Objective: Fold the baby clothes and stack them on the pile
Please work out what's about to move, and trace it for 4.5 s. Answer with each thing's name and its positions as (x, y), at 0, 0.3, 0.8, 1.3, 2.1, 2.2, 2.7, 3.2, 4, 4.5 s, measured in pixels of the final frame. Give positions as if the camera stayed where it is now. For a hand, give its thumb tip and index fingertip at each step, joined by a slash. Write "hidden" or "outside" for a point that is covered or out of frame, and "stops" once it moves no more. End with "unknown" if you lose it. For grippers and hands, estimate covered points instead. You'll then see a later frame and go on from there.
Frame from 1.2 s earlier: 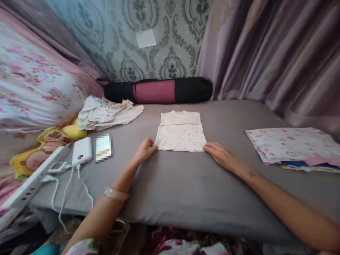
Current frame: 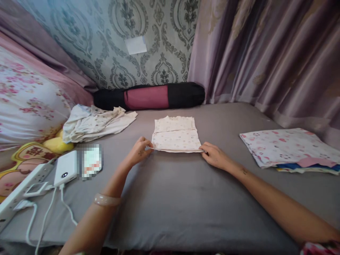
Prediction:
cream printed baby shirt: (176, 135) (176, 130) (176, 127) stops
left hand: (153, 150)/(152, 149) (153, 138)/(151, 138) (155, 122)/(156, 121) (156, 118)/(158, 118) (157, 121)/(155, 121) (156, 121)/(154, 121) (171, 125)/(171, 120) (171, 124)/(168, 120) (164, 124)/(158, 121) (165, 123)/(160, 121)
right hand: (204, 152)/(200, 154) (203, 140)/(201, 141) (198, 122)/(197, 123) (193, 116)/(195, 119) (194, 119)/(197, 121) (194, 118)/(197, 121) (172, 123)/(171, 119) (173, 125)/(173, 120) (184, 122)/(188, 118) (183, 122)/(188, 118)

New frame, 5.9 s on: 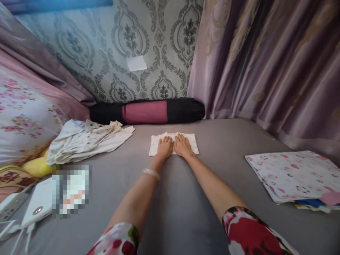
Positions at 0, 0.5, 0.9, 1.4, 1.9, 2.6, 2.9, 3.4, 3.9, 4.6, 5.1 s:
left hand: (172, 143)/(172, 138) (159, 142)/(158, 138) (138, 151)/(136, 146) stops
right hand: (175, 141)/(176, 136) (175, 142)/(176, 137) (165, 142)/(167, 136) (165, 142)/(167, 138) unknown

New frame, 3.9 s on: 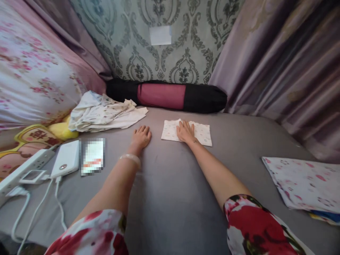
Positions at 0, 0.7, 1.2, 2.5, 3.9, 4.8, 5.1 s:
cream printed baby shirt: (186, 132) (186, 132) (186, 132) (186, 131) (189, 129) (188, 146) (187, 150)
left hand: (150, 132)/(150, 128) (150, 132)/(149, 128) (150, 132)/(149, 128) (167, 121)/(165, 121) (171, 117)/(172, 115) (161, 148)/(167, 146) (161, 152)/(166, 151)
right hand: (178, 126)/(180, 122) (182, 129)/(183, 124) (189, 129)/(190, 124) (195, 129)/(198, 125) (208, 122)/(205, 118) (213, 154)/(205, 153) (212, 162)/(203, 159)

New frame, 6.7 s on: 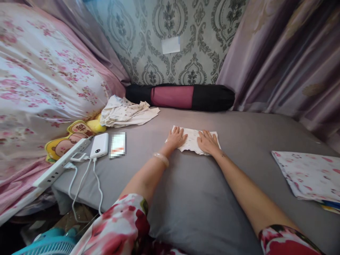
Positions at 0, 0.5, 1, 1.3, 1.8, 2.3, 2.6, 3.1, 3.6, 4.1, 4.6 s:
left hand: (187, 135)/(184, 130) (180, 134)/(178, 129) (177, 135)/(177, 131) (177, 135)/(177, 131) (174, 135)/(176, 131) (173, 133)/(175, 130) (172, 133)/(175, 130) (172, 130)/(175, 130) (169, 128)/(173, 129) (169, 127)/(173, 130) (177, 136)/(179, 131)
right hand: (199, 137)/(199, 132) (206, 137)/(210, 133) (198, 137)/(202, 132) (198, 138)/(201, 133) (187, 136)/(191, 131) (184, 134)/(187, 129) (179, 135)/(183, 130) (175, 133)/(178, 128) (173, 134)/(176, 129) (170, 134)/(171, 128) (181, 135)/(183, 129)

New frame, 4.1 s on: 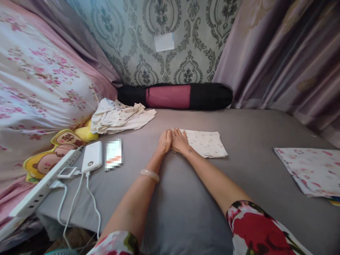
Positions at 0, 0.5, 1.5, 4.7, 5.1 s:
cream printed baby shirt: (198, 143) (198, 143) (198, 143) outside outside
left hand: (169, 131)/(173, 132) (177, 140)/(180, 134) (181, 143)/(180, 135) (299, 143)/(291, 146) (325, 154)/(309, 156)
right hand: (170, 138)/(171, 131) (182, 138)/(183, 131) (193, 139)/(195, 133) outside outside

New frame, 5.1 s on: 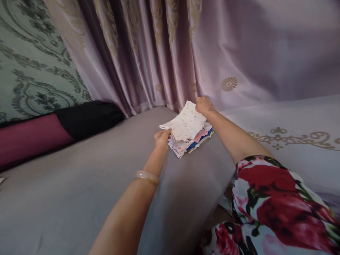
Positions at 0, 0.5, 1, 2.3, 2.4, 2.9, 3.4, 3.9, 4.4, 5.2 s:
cream printed baby shirt: (184, 123) (186, 129) (183, 131) (188, 128) stops
right hand: (198, 104)/(197, 103) (198, 109)/(198, 108) (196, 114)/(194, 113) (175, 127)/(178, 124) (174, 127)/(177, 124) (175, 129)/(178, 125) (144, 144)/(145, 135) (96, 176)/(99, 167) stops

